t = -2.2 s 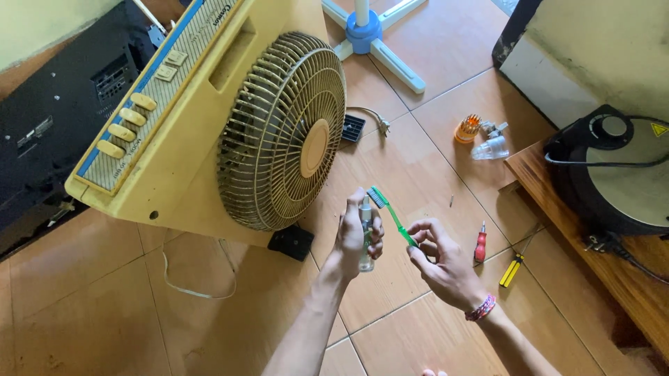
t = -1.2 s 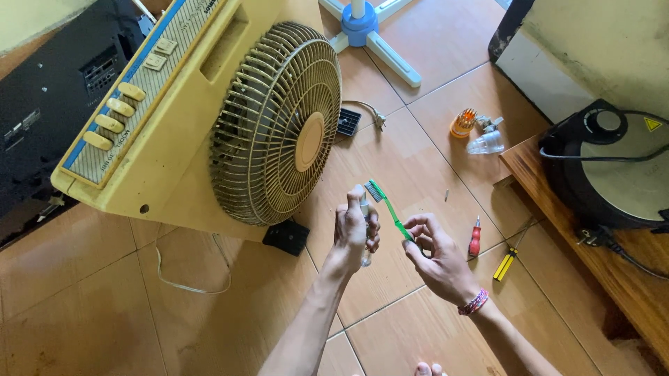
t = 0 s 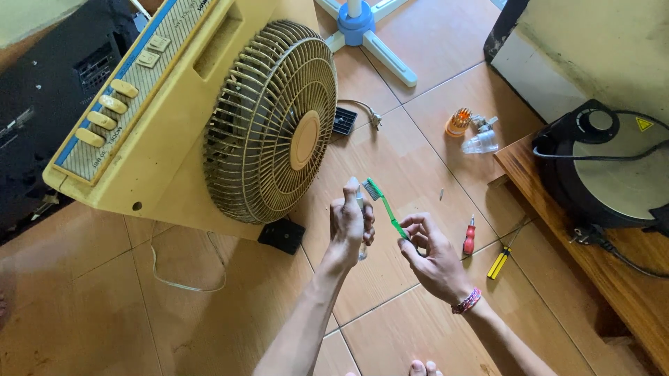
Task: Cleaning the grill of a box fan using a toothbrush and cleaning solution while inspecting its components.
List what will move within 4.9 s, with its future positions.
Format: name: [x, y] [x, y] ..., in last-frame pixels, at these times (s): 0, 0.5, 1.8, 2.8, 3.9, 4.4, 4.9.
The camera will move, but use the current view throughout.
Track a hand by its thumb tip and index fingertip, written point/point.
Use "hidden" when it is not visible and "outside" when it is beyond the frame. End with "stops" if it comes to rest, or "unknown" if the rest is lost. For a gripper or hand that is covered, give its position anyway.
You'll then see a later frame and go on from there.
green toothbrush: [394, 221] [394, 220] [392, 222] [394, 218] [392, 197] [334, 164] [284, 148]
left hand: [352, 179]/[369, 215] [360, 186]/[373, 222] [355, 181]/[370, 217] [361, 188]/[374, 224] [376, 233]/[375, 207] [220, 182]/[229, 178] [183, 168]/[129, 142]
right hand: [402, 241]/[402, 225] [401, 239]/[402, 224] [399, 240]/[399, 224] [400, 238]/[400, 222] [399, 214]/[401, 200] [346, 182]/[343, 168] [309, 170]/[293, 162]

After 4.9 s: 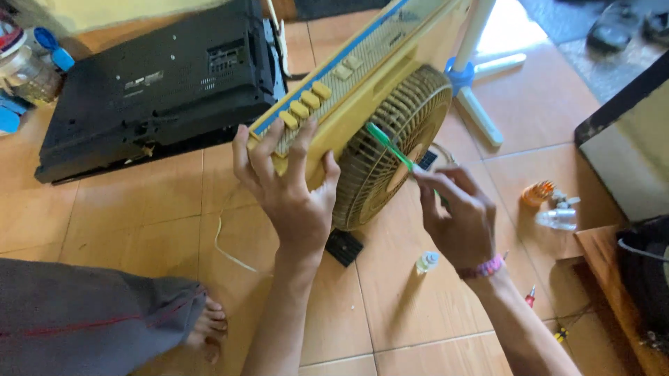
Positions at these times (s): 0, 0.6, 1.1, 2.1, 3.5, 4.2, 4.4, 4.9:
green toothbrush: [410, 164] [419, 174] [419, 173] [410, 165] [413, 178] [421, 184] [399, 171] [406, 177]
right hand: [425, 189]/[416, 178] [428, 192]/[426, 183] [426, 190]/[425, 181] [419, 184]/[416, 173] [423, 193]/[419, 187] [430, 200]/[424, 190] [412, 189]/[406, 178] [416, 193]/[413, 182]

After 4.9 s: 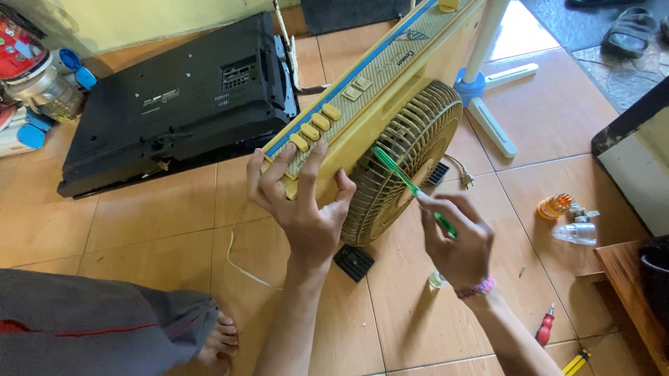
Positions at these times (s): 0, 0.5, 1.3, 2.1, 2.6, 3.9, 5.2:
green toothbrush: [415, 191] [412, 202] [406, 194] [409, 200] [426, 216] [408, 214] [399, 203]
right hand: [426, 207]/[422, 197] [422, 216]/[420, 211] [416, 212]/[415, 203] [416, 214]/[415, 206] [431, 229]/[429, 222] [419, 227]/[414, 221] [414, 219]/[406, 210]

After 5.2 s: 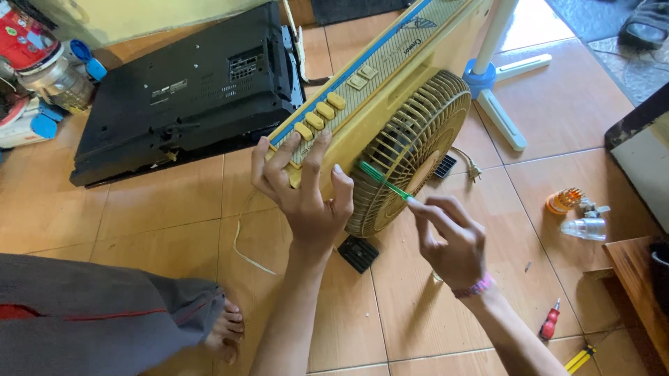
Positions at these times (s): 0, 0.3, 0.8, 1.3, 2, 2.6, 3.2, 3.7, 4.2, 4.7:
green toothbrush: [405, 195] [405, 194] [404, 206] [398, 202] [424, 206] [399, 203] [402, 213] [401, 206] [399, 205] [395, 207]
left hand: [336, 168]/[328, 136] [335, 168]/[328, 135] [326, 179]/[318, 146] [321, 180]/[316, 156] [323, 174]/[314, 153] [324, 177]/[315, 157] [318, 176]/[309, 159] [317, 176]/[308, 160] [324, 177]/[314, 159] [325, 177]/[314, 159]
right hand: [420, 212]/[412, 203] [419, 210]/[411, 204] [422, 213]/[408, 216] [417, 209]/[405, 213] [437, 211]/[427, 216] [417, 211]/[407, 217] [414, 227]/[407, 220] [413, 220]/[410, 214] [417, 212]/[406, 217] [414, 215]/[402, 220]

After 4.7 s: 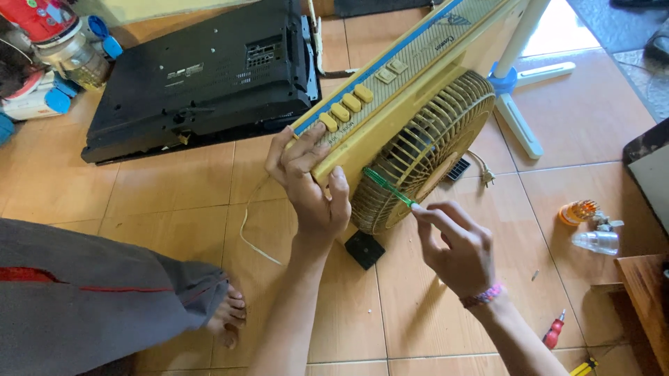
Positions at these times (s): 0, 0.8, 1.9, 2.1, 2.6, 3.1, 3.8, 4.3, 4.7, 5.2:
green toothbrush: [409, 203] [427, 213] [412, 202] [419, 208] [416, 211] [406, 216] [427, 220] [427, 220] [456, 223] [529, 246]
left hand: [342, 167]/[332, 148] [339, 166]/[332, 148] [342, 163]/[335, 146] [344, 165]/[337, 147] [338, 165]/[333, 149] [336, 166]/[330, 149] [336, 168]/[331, 151] [339, 164]/[331, 147] [347, 178]/[324, 148] [457, 276]/[449, 254]
right hand: [427, 212]/[415, 216] [440, 217]/[429, 224] [425, 209]/[416, 215] [429, 215]/[420, 220] [425, 224]/[422, 221] [418, 229]/[415, 226] [435, 231]/[432, 227] [440, 232]/[432, 229] [464, 233]/[462, 223] [533, 257]/[532, 250]

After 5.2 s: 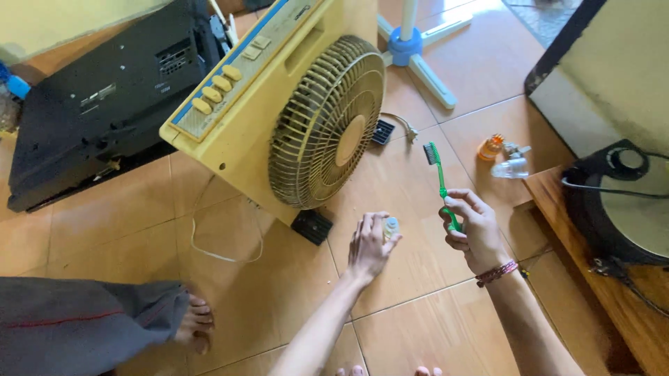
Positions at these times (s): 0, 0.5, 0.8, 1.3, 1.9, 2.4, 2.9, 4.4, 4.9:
green toothbrush: [443, 191] [443, 201] [449, 200] [454, 209] [448, 210] [446, 210] [446, 207] [399, 211] [364, 200]
small clear spray bottle: [390, 230] [402, 204] [406, 205] [418, 198] [426, 197] [426, 195] [430, 188] [388, 215] [359, 227]
left hand: [399, 236]/[389, 218] [387, 178]/[399, 172] [396, 168]/[418, 166] [418, 147]/[428, 193] [433, 151]/[428, 198] [431, 146]/[427, 193] [433, 154]/[431, 200] [392, 219]/[392, 205] [317, 211]/[328, 208]
right hand: [448, 200]/[447, 194] [450, 207]/[446, 201] [455, 206]/[447, 203] [461, 215]/[452, 212] [454, 217]/[447, 213] [449, 217]/[446, 212] [449, 213]/[444, 209] [406, 220]/[400, 213] [368, 209]/[367, 190]

